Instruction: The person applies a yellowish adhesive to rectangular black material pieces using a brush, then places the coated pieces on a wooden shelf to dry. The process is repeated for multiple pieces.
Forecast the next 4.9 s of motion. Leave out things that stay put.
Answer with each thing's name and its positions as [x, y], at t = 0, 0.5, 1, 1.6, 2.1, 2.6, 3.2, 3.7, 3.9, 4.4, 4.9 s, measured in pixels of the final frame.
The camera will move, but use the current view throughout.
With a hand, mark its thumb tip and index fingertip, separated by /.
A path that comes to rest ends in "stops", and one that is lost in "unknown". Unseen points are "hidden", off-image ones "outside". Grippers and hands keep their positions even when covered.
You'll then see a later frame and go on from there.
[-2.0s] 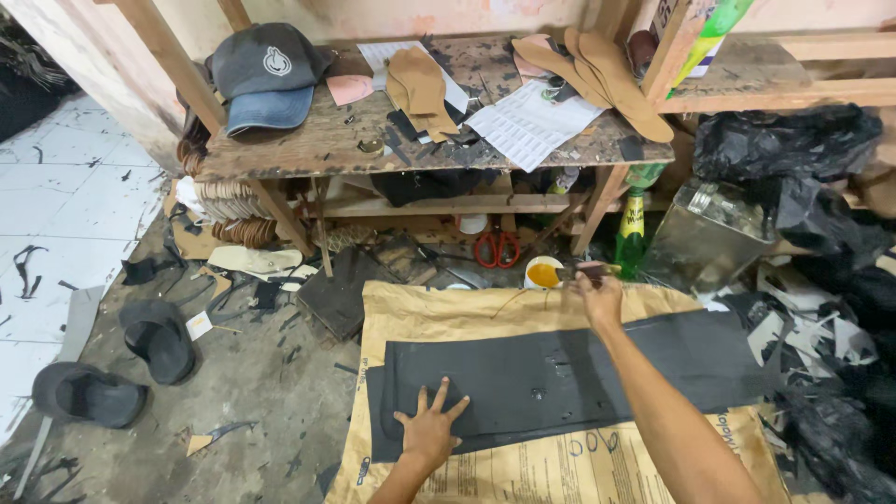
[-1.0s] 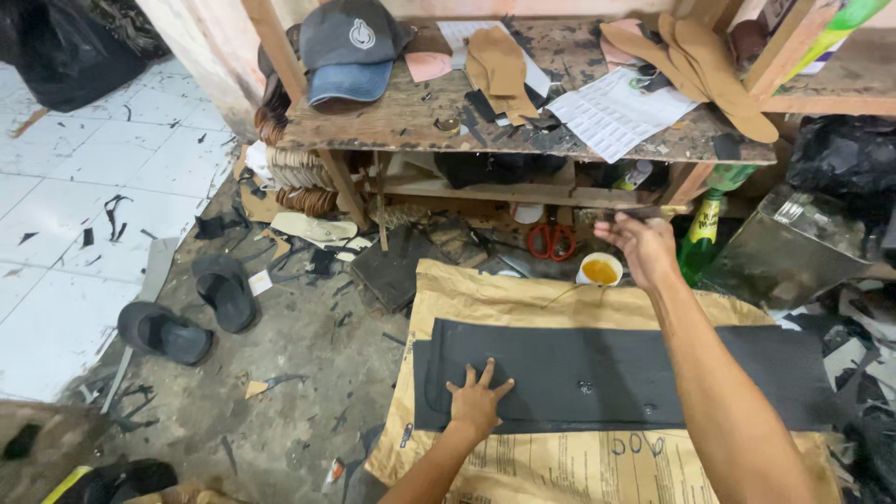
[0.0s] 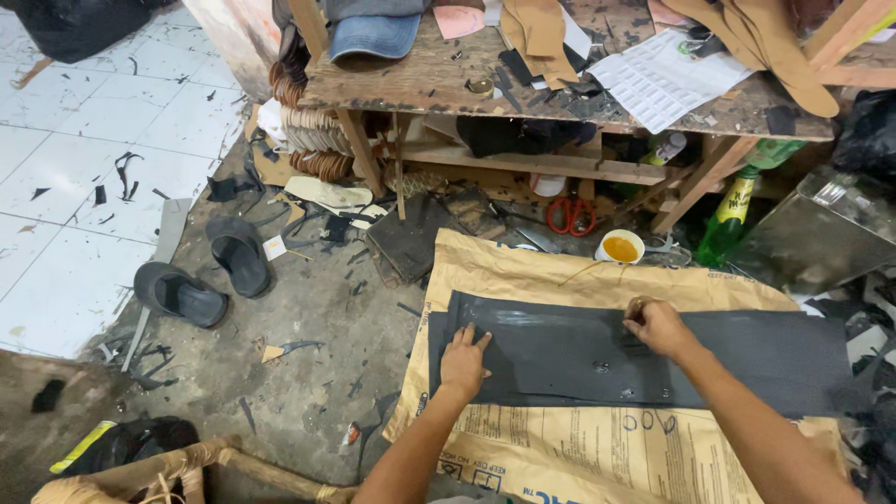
yellow-handled glue brush: [634, 316] [570, 319] [670, 237] [654, 219] [598, 204] [475, 316] [614, 320] [507, 306] [585, 305] [510, 308] [644, 233]
left hand: [486, 376]/[488, 333] [491, 377]/[489, 336] [491, 381]/[491, 338] [488, 378]/[487, 336] [489, 374]/[485, 335] [498, 397]/[495, 363] [499, 397]/[498, 362] [498, 398]/[499, 345] stops
right hand: [624, 322]/[627, 317] [563, 320]/[565, 315] [657, 232]/[664, 228] [645, 211]/[658, 212] [582, 217]/[582, 214] [466, 325]/[468, 317] [612, 331]/[616, 327] [500, 310]/[500, 302] [575, 314]/[574, 309] [505, 318]/[504, 311] [630, 234]/[645, 233]

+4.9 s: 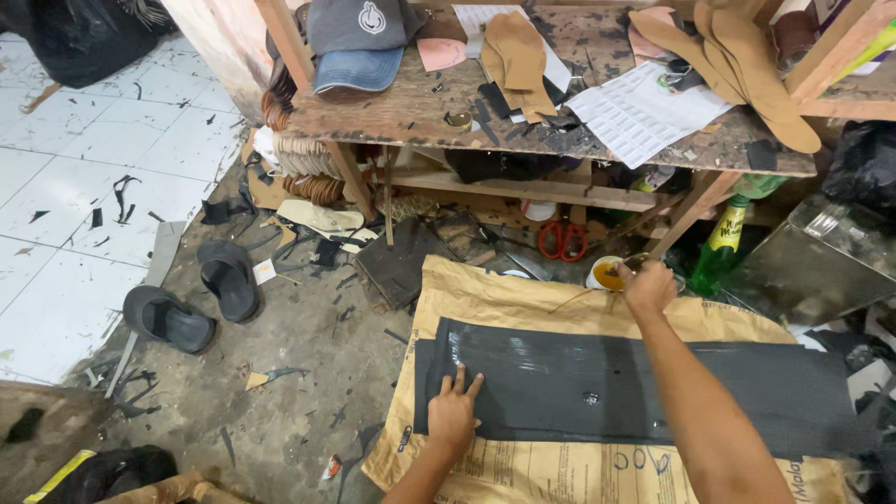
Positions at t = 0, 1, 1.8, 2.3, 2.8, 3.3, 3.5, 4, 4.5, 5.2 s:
yellow-handled glue brush: [630, 266] [476, 320] [466, 392] [483, 404] [584, 380] [640, 388] [602, 386] [627, 272] [632, 265] [467, 355]
left hand: [477, 425]/[480, 372] [432, 387]/[440, 363] [441, 377]/[457, 341] [446, 400]/[454, 345] [447, 395]/[456, 344] [449, 387]/[457, 340] [449, 390]/[457, 342] [445, 393]/[454, 344] stops
right hand: [616, 267]/[632, 266] [462, 325]/[467, 326] [453, 406]/[458, 402] [479, 414]/[477, 408] [577, 393]/[575, 387] [642, 403]/[642, 403] [600, 394]/[596, 389] [618, 272]/[623, 266] [621, 267]/[626, 263] [469, 367]/[470, 362]

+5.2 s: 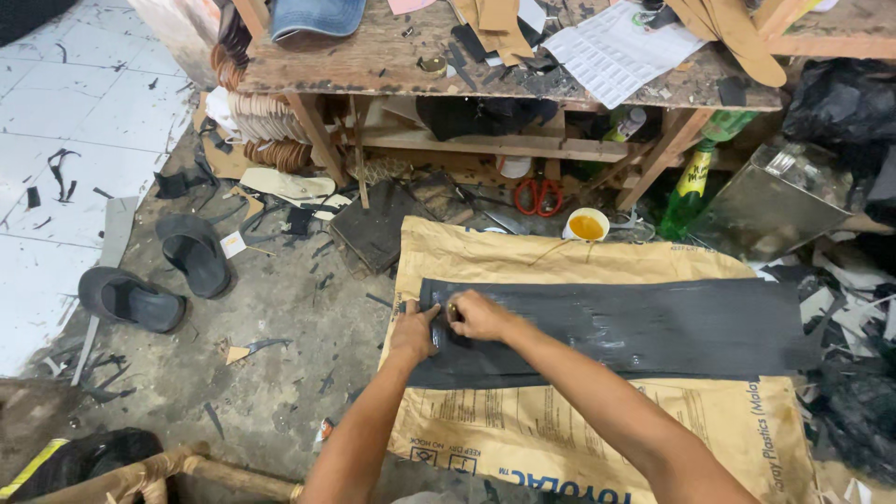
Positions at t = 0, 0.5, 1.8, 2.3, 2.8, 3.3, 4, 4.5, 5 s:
yellow-handled glue brush: [454, 314] [463, 318] [472, 341] [447, 287] [593, 293] [616, 318] [693, 292] [791, 352] [679, 411]
left hand: [430, 353]/[437, 303] [433, 356]/[438, 303] [436, 354]/[440, 302] [436, 356]/[437, 309] [437, 349]/[440, 305] [439, 352]/[443, 305] [443, 344]/[446, 301] [443, 321]/[425, 295] [482, 305]/[484, 285]
right hand: [456, 325]/[457, 320] [462, 327]/[462, 320] [463, 347]/[460, 341] [440, 289]/[437, 281] [584, 294]/[583, 288] [605, 320]/[603, 311] [675, 303]/[681, 305] [761, 344]/[745, 332] [674, 355]/[638, 373]

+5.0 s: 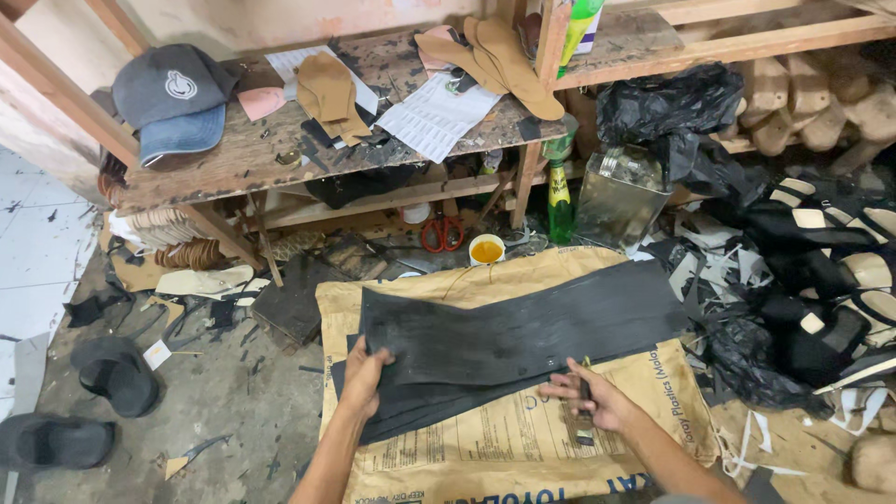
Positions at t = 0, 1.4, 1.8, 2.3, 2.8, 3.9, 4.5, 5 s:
yellow-handled glue brush: [584, 402] [666, 279] [760, 198] outside hidden outside outside outside
long black rectangular sheet: [529, 333] [572, 237] [701, 113] outside hidden outside outside outside
left hand: [391, 355]/[390, 335] [335, 262]/[342, 260] [359, 288]/[344, 273] [544, 152]/[609, 82] unknown
right hand: [567, 353]/[547, 377] [650, 250]/[659, 250] [744, 156]/[734, 187] outside unknown

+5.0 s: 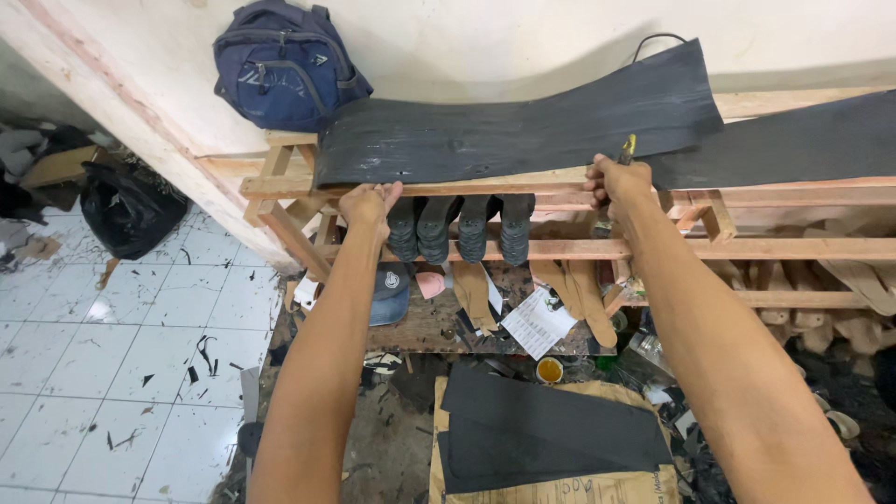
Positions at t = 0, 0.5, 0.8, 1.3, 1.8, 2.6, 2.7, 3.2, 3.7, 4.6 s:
yellow-handled glue brush: [616, 182] [596, 225] [564, 328] [584, 440] [590, 477] [637, 429] [617, 407] [559, 374] [565, 372] [493, 430]
long black rectangular sheet: [518, 137] [474, 159] hidden hidden hidden hidden hidden hidden hidden hidden
long black rectangular sheet: [552, 416] [552, 416] [552, 416] [559, 431] [554, 440] [560, 465] stops
left hand: [375, 178]/[383, 181] [405, 220]/[403, 210] [502, 366]/[515, 354] [497, 418]/[491, 414] [490, 427]/[486, 421] [496, 462]/[490, 466] [489, 461]/[476, 450] [483, 473]/[464, 449] [480, 474]/[464, 451] [478, 468]/[473, 434]
right hand: [598, 156]/[593, 173] [580, 203]/[573, 216] [553, 341]/[549, 344] [573, 448]/[578, 443] [590, 445]/[588, 453] [629, 425]/[627, 430] [614, 399]/[610, 403] [551, 372]/[556, 368] [554, 373]/[561, 372] [489, 433]/[489, 428]

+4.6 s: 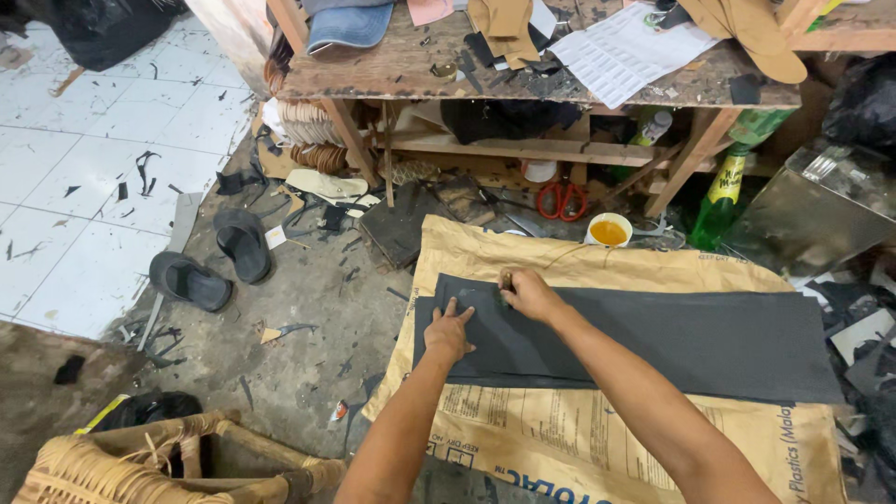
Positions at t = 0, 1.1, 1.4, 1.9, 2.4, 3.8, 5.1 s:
yellow-handled glue brush: [507, 290] [753, 311] [780, 303] [802, 259] [622, 226] [682, 313] [643, 221]
left hand: [474, 353]/[474, 304] [470, 350]/[464, 305] [469, 351]/[463, 307] [468, 369]/[460, 312] stops
right hand: [500, 292]/[501, 286] [746, 310]/[749, 303] [766, 304]/[771, 296] [776, 254]/[785, 251] [613, 221]/[624, 216] [676, 322]/[679, 317] [635, 219]/[642, 215]

